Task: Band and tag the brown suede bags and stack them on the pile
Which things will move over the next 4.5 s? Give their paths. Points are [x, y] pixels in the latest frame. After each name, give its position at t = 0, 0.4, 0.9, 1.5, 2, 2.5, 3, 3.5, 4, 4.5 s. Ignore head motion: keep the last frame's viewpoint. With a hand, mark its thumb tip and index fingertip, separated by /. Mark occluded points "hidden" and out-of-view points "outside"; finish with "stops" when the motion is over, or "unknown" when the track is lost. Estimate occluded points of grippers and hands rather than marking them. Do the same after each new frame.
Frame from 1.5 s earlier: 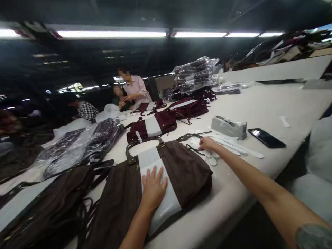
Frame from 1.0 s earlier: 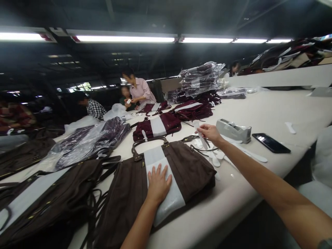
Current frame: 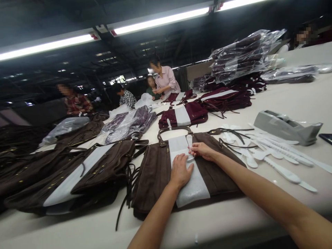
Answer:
white plastic tag strip: [190, 147] [189, 148] [191, 147] [216, 128] [254, 123] [265, 144] hidden hidden hidden hidden
left hand: [192, 165]/[189, 157] [189, 164]/[188, 160] [188, 162]/[185, 159] [187, 162]/[187, 159] [186, 162]/[186, 159] stops
right hand: [189, 149]/[189, 150] [186, 151]/[191, 151] [188, 147]/[191, 148] [216, 126]/[216, 130] [255, 119]/[250, 118] [268, 147]/[259, 147] [299, 133]/[321, 117] [301, 121]/[302, 130] [291, 125]/[294, 128] [290, 121]/[303, 126]

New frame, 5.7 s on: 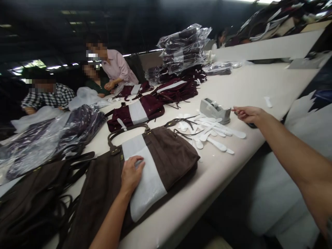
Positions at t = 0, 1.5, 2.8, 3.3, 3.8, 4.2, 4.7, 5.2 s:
piece of clear tape: [232, 110] [155, 138] [141, 158] [141, 155] [142, 153] [142, 153] [142, 153] hidden
piece of clear tape: hidden hidden hidden hidden hidden hidden [230, 110] [205, 117]
right hand: [233, 111]/[233, 110] [153, 138]/[157, 140] [138, 157]/[141, 156] [149, 155]/[141, 151] [217, 99]/[218, 98] [220, 108]/[224, 106] [229, 112]/[230, 114] [205, 118]/[206, 118]

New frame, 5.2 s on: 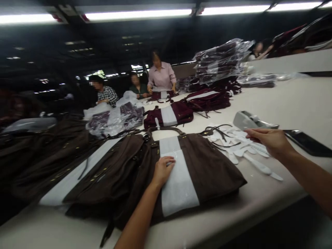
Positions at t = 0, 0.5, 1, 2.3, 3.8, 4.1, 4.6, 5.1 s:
brown suede bag with white band: [179, 173] [179, 173] [179, 173] [179, 173] [177, 174] [164, 177] [154, 135] [144, 164]
piece of clear tape: [244, 130] [166, 157] [166, 159] hidden hidden hidden hidden hidden
left hand: [173, 164]/[176, 163] [162, 165]/[168, 163] [164, 164]/[167, 161] [192, 204]/[182, 178] [197, 210]/[190, 182] [185, 186]/[182, 181] [135, 138]/[129, 138] [94, 185]/[100, 178]
right hand: [245, 131]/[244, 132] [166, 152]/[167, 153] [166, 155]/[167, 156] [224, 155]/[222, 149] [231, 157]/[223, 164] [199, 142]/[191, 143] [195, 171]/[191, 163] [196, 160]/[191, 152]

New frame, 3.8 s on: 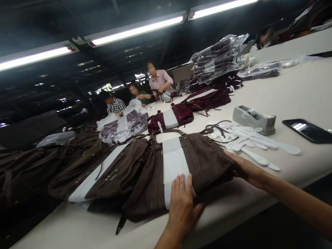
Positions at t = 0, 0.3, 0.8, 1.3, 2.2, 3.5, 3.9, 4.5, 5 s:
brown suede bag with white band: [177, 172] [165, 173] [151, 137] [146, 163] [196, 202] [200, 197] [198, 201] [195, 208] [183, 186]
left hand: [197, 203]/[189, 177] [185, 181]/[182, 177] [131, 141]/[128, 142] [106, 179]/[110, 175] unknown
right hand: [223, 151]/[218, 159] [188, 140]/[183, 141] [191, 166]/[190, 160] [191, 157]/[188, 150] [207, 152]/[205, 149] unknown

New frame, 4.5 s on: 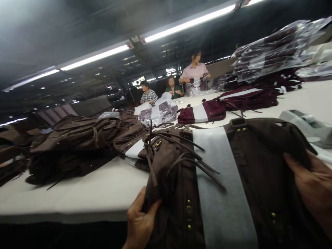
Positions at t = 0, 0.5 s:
brown suede bag with white band: [220, 187] [215, 165]
left hand: [159, 200]/[155, 189] [162, 170]/[157, 162]

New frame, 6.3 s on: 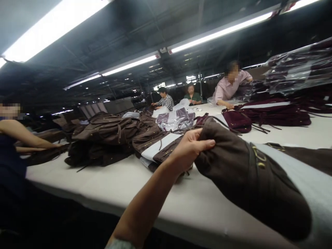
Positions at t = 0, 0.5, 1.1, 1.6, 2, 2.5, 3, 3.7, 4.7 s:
brown suede bag with white band: [270, 180] [177, 124] [159, 146] [157, 141] [160, 145] [159, 145] [160, 147] [174, 153] [183, 155]
left hand: [222, 143]/[221, 138] [140, 108]/[139, 105] [135, 144]/[136, 144] unknown

